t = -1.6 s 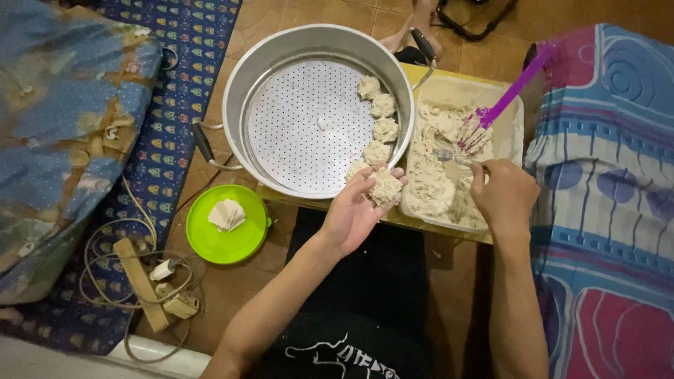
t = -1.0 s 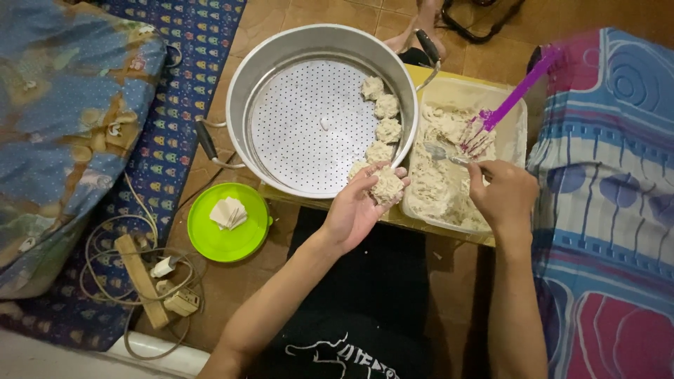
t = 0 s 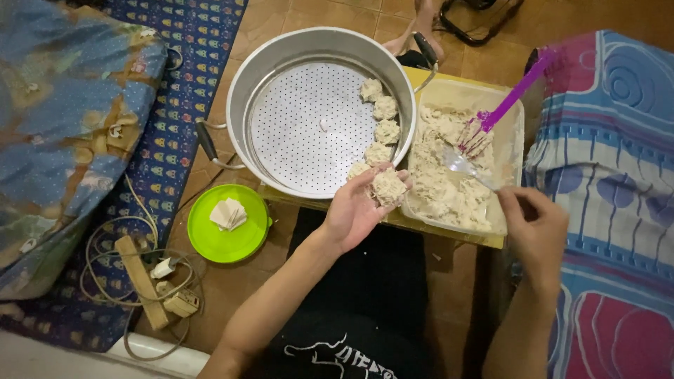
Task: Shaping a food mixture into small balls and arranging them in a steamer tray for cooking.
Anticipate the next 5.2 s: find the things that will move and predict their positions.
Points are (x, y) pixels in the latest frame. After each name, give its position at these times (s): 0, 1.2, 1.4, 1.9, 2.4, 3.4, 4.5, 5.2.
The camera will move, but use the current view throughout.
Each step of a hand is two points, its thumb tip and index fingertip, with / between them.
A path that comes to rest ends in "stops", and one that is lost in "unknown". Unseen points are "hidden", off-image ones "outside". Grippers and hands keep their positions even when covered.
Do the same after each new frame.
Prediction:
metal fork: (477, 177) (445, 212) (451, 214) (451, 210) (441, 208) (423, 216) (416, 213) (429, 213)
ball of pale food mixture: (389, 187) (393, 198) (393, 198) (388, 186) (385, 184) (383, 171) (376, 178) (373, 169)
left hand: (372, 175)/(391, 163) (379, 184)/(405, 178) (379, 185)/(402, 180) (374, 184)/(386, 162) (371, 182)/(383, 160) (354, 177)/(377, 148) (358, 181)/(375, 150) (339, 178)/(365, 139)
right hand: (499, 196)/(503, 189) (467, 236)/(468, 222) (480, 238)/(481, 224) (485, 242)/(484, 228) (470, 245)/(468, 226) (459, 250)/(456, 232) (454, 247)/(450, 225) (461, 249)/(458, 228)

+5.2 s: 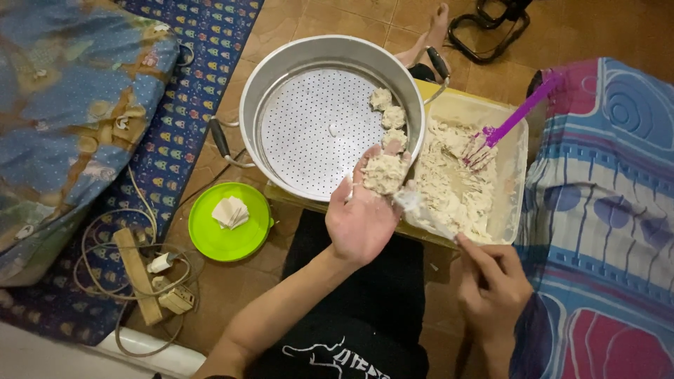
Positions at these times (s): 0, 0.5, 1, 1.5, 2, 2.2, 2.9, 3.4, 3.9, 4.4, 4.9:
metal fork: (435, 220) (437, 222) (459, 215) (448, 212) (439, 215) (461, 207) (444, 205) (462, 196) (452, 213) (450, 229) (429, 234)
ball of pale food mixture: (384, 174) (382, 173) (387, 177) (398, 168) (392, 177) (388, 183) (388, 176) (394, 182) (395, 183) (390, 208) (375, 216)
left hand: (351, 181)/(377, 145) (359, 183)/(366, 137) (354, 186)/(371, 155) (355, 190)/(378, 159) (365, 182)/(386, 153) (365, 183)/(389, 158) (363, 172)/(388, 152) (372, 176)/(398, 160) (371, 176)/(399, 162) (380, 181)/(412, 192) (381, 171)/(396, 214)
right hand: (465, 257)/(463, 236) (475, 255)/(473, 235) (485, 248)/(484, 232) (480, 249)/(477, 231) (473, 249)/(471, 229) (486, 242)/(485, 225) (475, 240)/(472, 220) (485, 233)/(482, 214) (485, 239)/(483, 222) (492, 252)/(486, 230) (478, 262)/(467, 239)

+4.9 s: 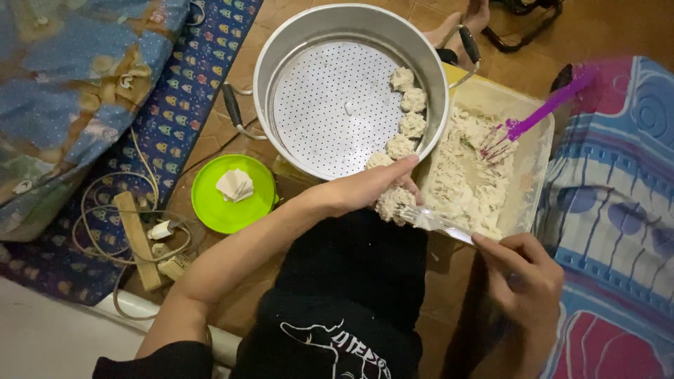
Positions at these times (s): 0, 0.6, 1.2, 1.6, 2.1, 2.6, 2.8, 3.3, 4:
metal fork: (447, 227) (452, 233) (458, 231) (460, 222) (492, 219) (462, 209) (463, 212) (469, 208) (471, 207)
ball of pale food mixture: (396, 205) (393, 210) (394, 205) (398, 197) (397, 181) (414, 162) (405, 168) (414, 167) (407, 165)
left hand: (409, 158)/(417, 205) (411, 161)/(419, 206) (412, 155)/(416, 204) (404, 153)/(419, 196) (385, 142)/(417, 169) (366, 158)/(399, 143) (366, 162)/(392, 133) (373, 166)/(394, 149) (373, 166)/(393, 152)
right hand: (495, 260)/(487, 237) (495, 263)/(492, 239) (498, 263)/(493, 239) (501, 254)/(500, 234) (516, 256)/(519, 240) (490, 249)/(486, 227) (490, 249)/(490, 231) (496, 242)/(496, 228) (496, 242)/(497, 228)

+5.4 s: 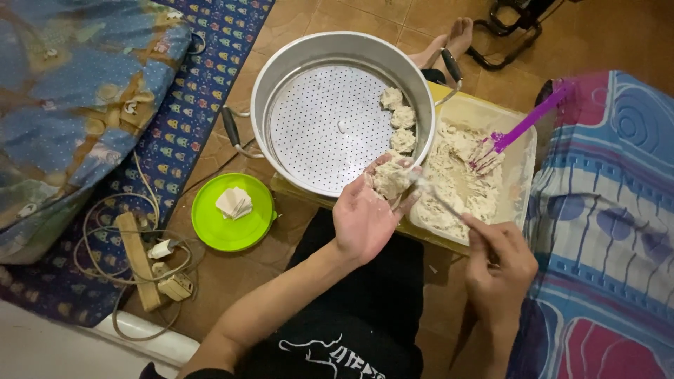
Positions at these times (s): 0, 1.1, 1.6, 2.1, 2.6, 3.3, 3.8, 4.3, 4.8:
metal fork: (443, 203) (450, 208) (470, 209) (442, 204) (463, 204) (452, 213) (490, 193) (477, 194) (447, 208)
ball of pale food mixture: (391, 179) (397, 169) (387, 174) (389, 178) (386, 173) (383, 171) (385, 183) (389, 190) (399, 196)
left hand: (366, 177)/(387, 155) (367, 177)/(386, 156) (366, 173)/(385, 152) (369, 176)/(387, 154) (364, 172)/(382, 148) (360, 170)/(383, 144) (368, 173)/(385, 156) (374, 176)/(392, 163) (384, 175)/(407, 168)
right hand: (472, 233)/(468, 214) (477, 243)/(475, 227) (490, 242)/(490, 225) (473, 238)/(471, 220) (487, 235)/(484, 220) (487, 246)/(483, 229) (510, 207)/(508, 200) (498, 203)/(493, 201) (473, 231)/(469, 221)

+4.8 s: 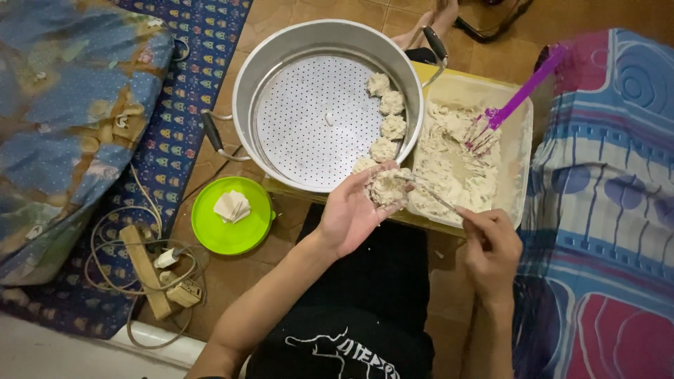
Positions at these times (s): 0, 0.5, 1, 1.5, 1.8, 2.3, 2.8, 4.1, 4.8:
ball of pale food mixture: (386, 188) (385, 191) (382, 183) (378, 181) (379, 182) (377, 179) (376, 175) (379, 166) (373, 168)
left hand: (368, 169)/(393, 159) (372, 173)/(390, 164) (369, 174)/(386, 161) (365, 173)/(381, 158) (365, 174)/(380, 158) (362, 170)/(379, 153) (357, 168)/(380, 150) (344, 173)/(358, 141) (335, 173)/(357, 148)
right hand: (466, 218)/(460, 209) (469, 218)/(464, 209) (468, 234)/(464, 215) (465, 243)/(457, 219) (470, 231)/(464, 212) (470, 231)/(464, 216) (479, 233)/(472, 213) (475, 236)/(471, 220) (470, 232)/(464, 217)

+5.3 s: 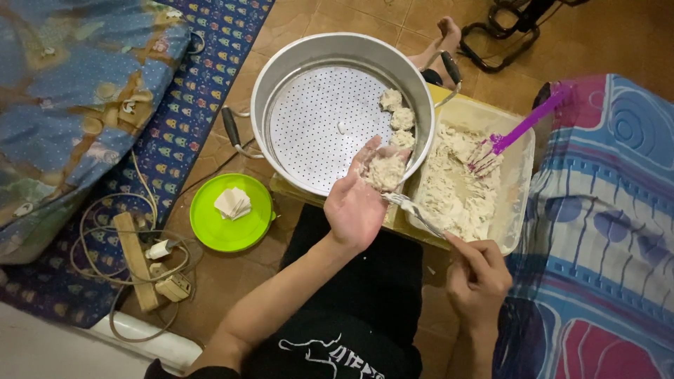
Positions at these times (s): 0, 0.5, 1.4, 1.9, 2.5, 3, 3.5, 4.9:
metal fork: (423, 219) (412, 217) (441, 210) (430, 209) (418, 212) (416, 219) (433, 210) (407, 209)
ball of pale food mixture: (385, 173) (383, 172) (379, 170) (377, 168) (375, 167) (369, 170) (367, 171) (364, 175)
left hand: (357, 177)/(380, 139) (355, 176)/(380, 147) (350, 179)/(363, 153) (348, 182)/(369, 148) (341, 175)/(366, 145) (337, 170)/(366, 145) (338, 177)/(359, 143) (344, 178)/(359, 144)
right hand: (457, 254)/(452, 235) (448, 252)/(442, 230) (469, 243)/(467, 229) (459, 242)/(454, 225) (447, 240)/(443, 226) (449, 246)/(444, 230) (456, 240)/(453, 226) (444, 241)/(437, 220)

